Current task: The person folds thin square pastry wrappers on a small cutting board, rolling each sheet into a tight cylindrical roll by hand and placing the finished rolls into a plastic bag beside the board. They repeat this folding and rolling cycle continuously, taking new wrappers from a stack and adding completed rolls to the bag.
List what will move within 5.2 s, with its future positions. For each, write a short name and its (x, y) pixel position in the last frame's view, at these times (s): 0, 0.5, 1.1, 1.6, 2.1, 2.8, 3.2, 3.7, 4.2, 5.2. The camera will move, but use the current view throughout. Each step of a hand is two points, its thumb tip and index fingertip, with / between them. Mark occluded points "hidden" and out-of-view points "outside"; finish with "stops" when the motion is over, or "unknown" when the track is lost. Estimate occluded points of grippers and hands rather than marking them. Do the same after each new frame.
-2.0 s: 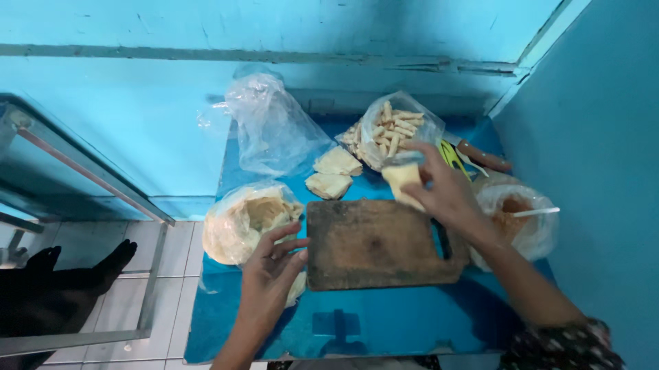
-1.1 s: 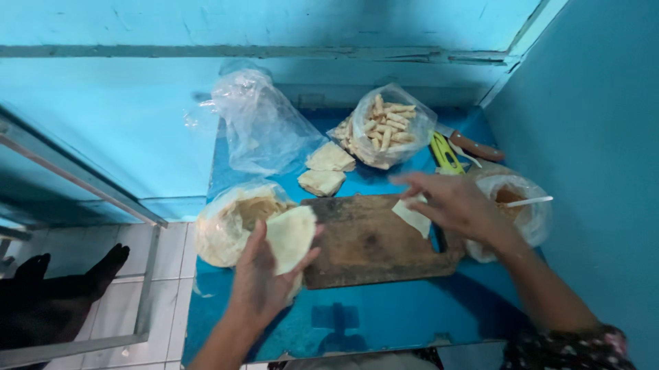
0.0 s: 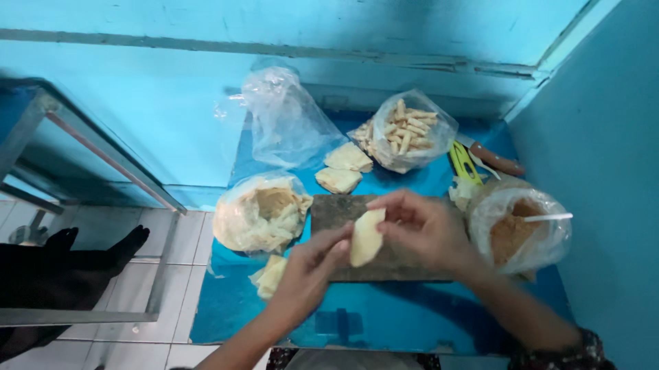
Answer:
thin pale pastry wrapper: (367, 236) (360, 221) (364, 224) (356, 208) (359, 217) (363, 226) (392, 183) (335, 221) (341, 215) (341, 215)
thin pale pastry wrapper: hidden hidden hidden hidden hidden (354, 225) (321, 197) (272, 221) (335, 235) (338, 239)
left hand: (343, 244)/(351, 238) (327, 204)/(370, 204) (348, 230)/(340, 216) (350, 235)/(352, 227) (346, 232)/(351, 226) (345, 233)/(347, 230) (307, 216)/(311, 210) (256, 244)/(256, 236) (328, 243)/(319, 236) (331, 249)/(319, 219)
right hand: (379, 228)/(370, 206) (373, 230)/(367, 199) (373, 227)/(366, 209) (366, 237)/(362, 224) (370, 231)/(374, 206) (374, 227)/(383, 202) (413, 184)/(423, 171) (373, 216)/(368, 206) (358, 254)/(348, 217) (360, 256)/(347, 206)

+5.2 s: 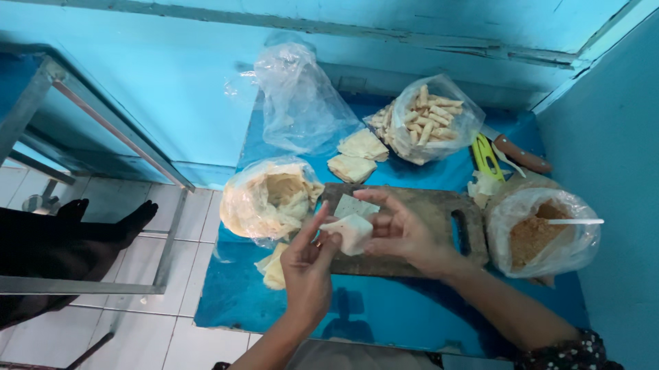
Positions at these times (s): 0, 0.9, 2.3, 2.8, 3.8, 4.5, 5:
thin pale pastry wrapper: (349, 232) (361, 227) (366, 235) stops
left hand: (340, 239)/(328, 208) (339, 265)/(337, 243) (368, 260)/(360, 234) (368, 261)/(362, 236) (369, 260)/(362, 231) stops
right hand: (369, 249)/(358, 195) (370, 212)/(369, 188) (337, 210)/(304, 197) (312, 196)/(310, 192) (387, 207)/(373, 172) (384, 223)/(360, 204) (411, 207)/(381, 181)

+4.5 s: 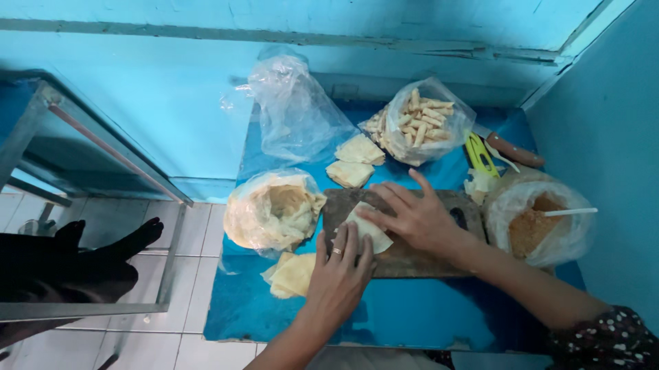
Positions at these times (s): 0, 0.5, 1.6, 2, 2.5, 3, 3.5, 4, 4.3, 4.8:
left hand: (372, 265)/(364, 236) (372, 261)/(365, 232) (349, 266)/(349, 241) (346, 267)/(342, 247) (346, 271)/(352, 246) (345, 247)/(333, 240) (344, 247)/(337, 241) (340, 256)/(341, 249) (345, 249)/(343, 244) (343, 241)/(340, 231)
right hand: (385, 225)/(359, 208) (410, 207)/(379, 183) (477, 247)/(460, 224) (498, 244)/(491, 222) (503, 249)/(499, 219) (376, 240)/(381, 209) (373, 252)/(361, 227) (532, 236)/(538, 211) (505, 243)/(496, 225) (444, 237)/(447, 210)

